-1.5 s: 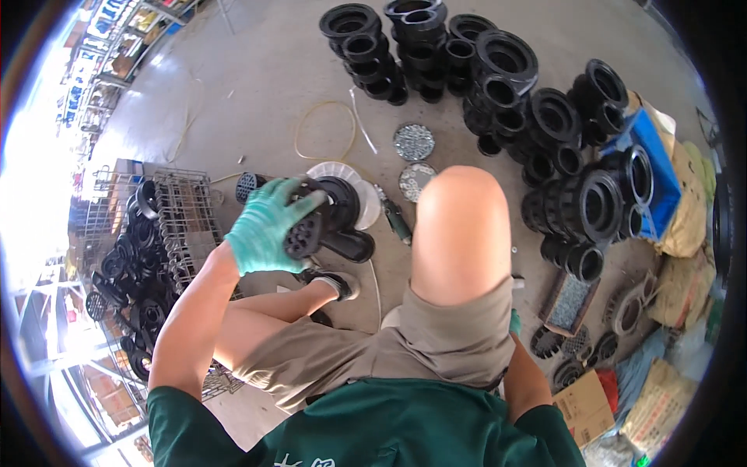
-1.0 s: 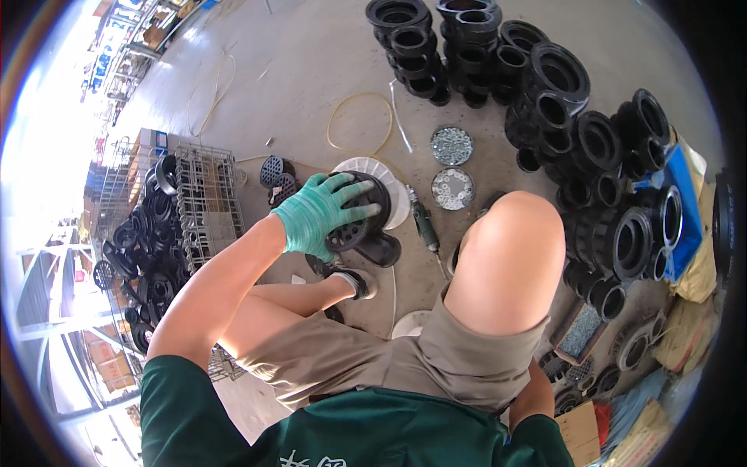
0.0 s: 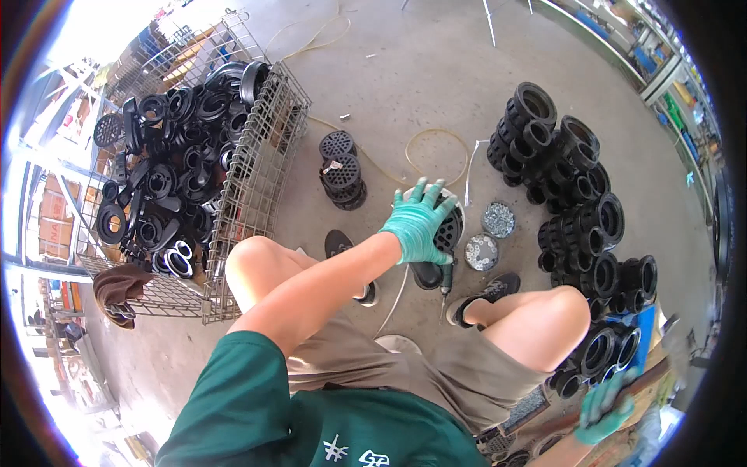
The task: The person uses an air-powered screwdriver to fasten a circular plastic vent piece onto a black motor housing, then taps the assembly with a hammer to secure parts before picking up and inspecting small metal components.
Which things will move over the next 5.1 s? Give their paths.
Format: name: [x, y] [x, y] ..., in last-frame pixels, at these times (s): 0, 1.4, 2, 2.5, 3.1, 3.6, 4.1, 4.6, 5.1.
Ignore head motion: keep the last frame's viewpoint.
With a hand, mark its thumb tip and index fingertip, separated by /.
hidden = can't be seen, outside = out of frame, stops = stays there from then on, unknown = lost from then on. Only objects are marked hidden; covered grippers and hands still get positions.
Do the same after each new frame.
black round perforated vent piece: [441, 226] [412, 184] [364, 175] [362, 173] [361, 183] [340, 155] [339, 138] [422, 202] [420, 217]
black round slotted vent piece: hidden [419, 173] [380, 173] [381, 175] [380, 187] [386, 224] [377, 224] stops
wooden-handled hammer: [630, 393] [480, 233] [437, 174] [417, 195] [413, 193] [427, 172] [655, 158] [531, 379] hidden
left hand: [445, 261]/[456, 200] [410, 221]/[409, 164] [378, 199]/[356, 153] [380, 197]/[352, 148] [375, 206]/[351, 156] [360, 167]/[320, 131] [355, 134]/[323, 103] [419, 226]/[440, 166] [410, 242]/[435, 180]
right hand: [626, 394]/[629, 369] [464, 205]/[472, 200] [418, 168]/[429, 166] [400, 179]/[411, 178] [393, 179]/[406, 173] [409, 165]/[413, 161] [632, 138]/[636, 126] [524, 372]/[531, 369] [490, 384]/[492, 378]

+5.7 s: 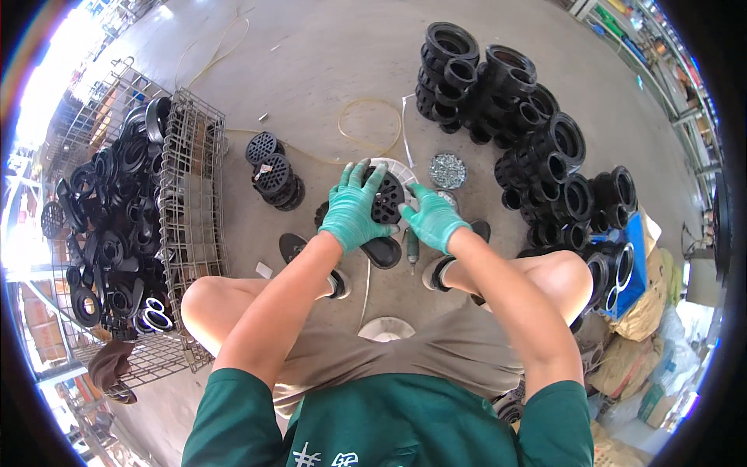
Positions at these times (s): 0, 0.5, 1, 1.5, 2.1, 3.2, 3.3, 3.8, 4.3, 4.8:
black round perforated vent piece: [384, 197] [370, 201] [379, 193] [382, 188] [363, 199] [366, 198] stops
left hand: [389, 228]/[380, 162] [369, 214]/[357, 188] [350, 179]/[363, 177] [376, 225]/[355, 178] [365, 238]/[338, 188] [338, 181]/[360, 185] [337, 181]/[361, 186] [338, 179]/[360, 185] [340, 180]/[361, 184] [351, 187]/[331, 118]
right hand: [405, 207]/[415, 185] [384, 196]/[395, 185] [390, 196]/[398, 183] [394, 185]/[403, 178] [389, 193]/[395, 181] [396, 188]/[398, 180] [396, 189]/[398, 181] [396, 188]/[399, 180] [395, 188]/[399, 180] [455, 160]/[452, 154]

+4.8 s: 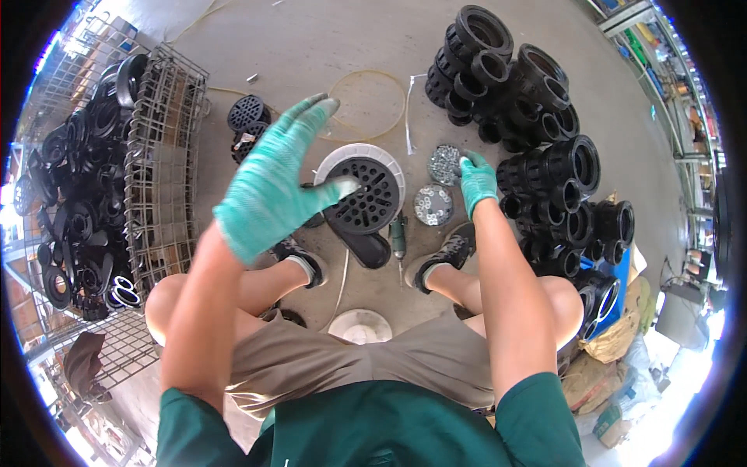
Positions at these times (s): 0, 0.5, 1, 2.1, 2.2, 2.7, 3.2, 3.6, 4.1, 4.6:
left hand: [346, 190]/[331, 101] [327, 179]/[331, 116] [351, 185]/[351, 123] [366, 155]/[354, 133] [368, 120]/[366, 131] [352, 137]/[375, 140] [330, 115]/[352, 111] [321, 102]/[341, 107] [327, 105]/[350, 105] [407, 189]/[420, 188]
right hand: [461, 156]/[458, 149] [447, 177]/[451, 163] [451, 175]/[450, 171] [459, 156]/[453, 152] [450, 134]/[440, 130] [448, 129]/[433, 114] [430, 222]/[434, 205] [430, 214]/[426, 208] [436, 206]/[438, 207] [447, 207]/[447, 199]

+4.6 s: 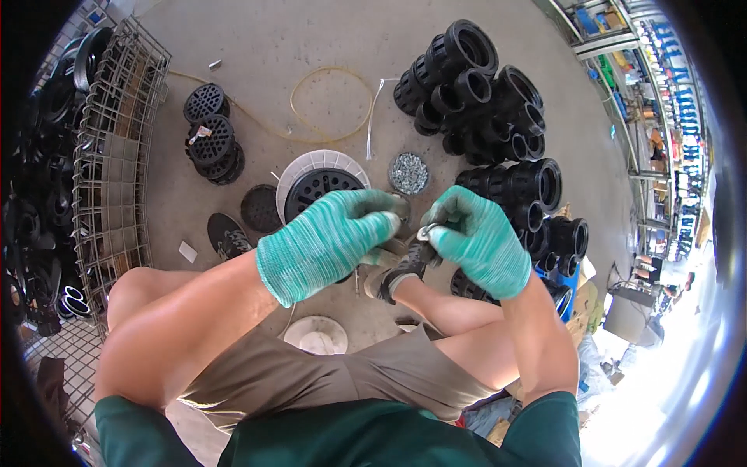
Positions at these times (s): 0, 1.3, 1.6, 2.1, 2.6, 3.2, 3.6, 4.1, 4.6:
green air-powered screwdriver: hidden hidden [357, 265] [357, 265] [357, 265] [357, 265] [357, 265] [391, 227] [420, 194]
small metal screw with washer: [424, 233] [380, 215] [351, 219] [347, 223] [380, 204] [371, 213] [346, 195] [255, 106] [303, 158]
left hand: [399, 217]/[406, 211] [390, 219]/[394, 211] [365, 188]/[378, 189] [351, 184]/[365, 189] [371, 207]/[374, 205] [372, 220]/[372, 213] [353, 200]/[350, 191] [267, 122]/[270, 122] [306, 169]/[308, 156]
right hand: [431, 232]/[431, 223] [392, 203]/[392, 193] [383, 208]/[390, 187] [362, 233]/[369, 210] [390, 199]/[388, 190] [382, 214]/[378, 199] [402, 189]/[396, 182] [365, 268]/[371, 265] [413, 204]/[412, 196]

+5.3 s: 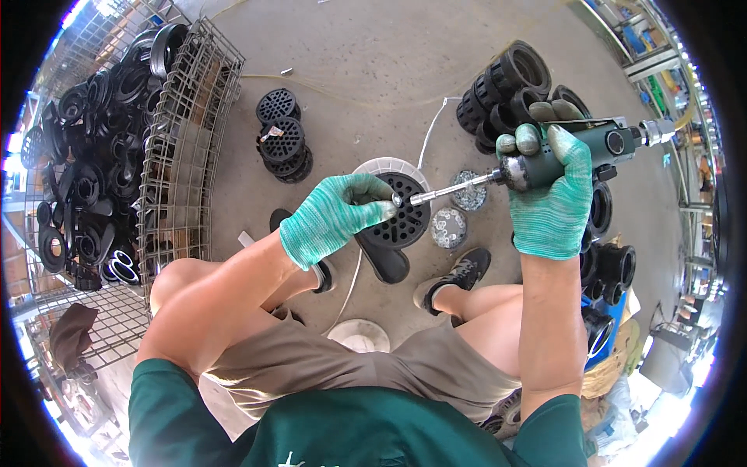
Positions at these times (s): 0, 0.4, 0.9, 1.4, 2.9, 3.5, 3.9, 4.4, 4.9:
green air-powered screwdriver: [566, 154] [541, 142] [486, 140] [482, 144] [512, 133] [495, 162] [445, 178] [465, 162] [473, 164]
small metal screw with washer: [397, 200] [395, 196] [387, 177] [393, 178] [389, 182] hidden hidden hidden hidden
small metal screw with washer: hidden hidden hidden hidden hidden [396, 176] [409, 183] [425, 191] [428, 191]
left hand: [393, 210]/[395, 197] [393, 207]/[394, 195] [390, 181]/[388, 169] [388, 184]/[381, 173] [365, 160]/[378, 155] [398, 167]/[415, 160] [419, 173]/[423, 161] [420, 179]/[427, 168] [420, 180]/[424, 166]
right hand: [560, 130]/[553, 103] [536, 122]/[533, 102] [447, 136]/[454, 105] [450, 142]/[455, 117] [465, 143]/[469, 111] [448, 190]/[451, 167] [427, 200]/[436, 168] [433, 195]/[440, 169] [438, 188]/[447, 181]

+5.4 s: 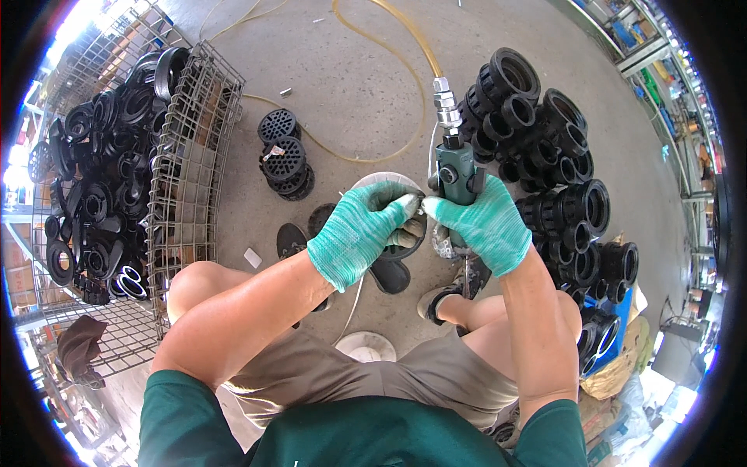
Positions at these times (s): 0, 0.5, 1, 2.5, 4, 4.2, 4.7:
green air-powered screwdriver: [455, 175] [464, 190] [464, 193] [455, 191] [540, 156] [534, 159] [504, 191]
small metal screw with washer: [420, 207] [425, 201] [425, 203] [413, 197] [393, 204] [392, 216] [403, 233]
left hand: [416, 201]/[422, 192] [419, 208]/[425, 186] [425, 221]/[434, 190] [408, 197]/[416, 183] [395, 202]/[398, 206] [396, 219]/[398, 208] [407, 236]/[404, 225]
right hand: [428, 202]/[439, 194] [433, 198]/[434, 187] [434, 206]/[431, 190] [426, 195]/[426, 187] [544, 125]/[533, 123] [539, 131]/[533, 126] [474, 187]/[482, 164]

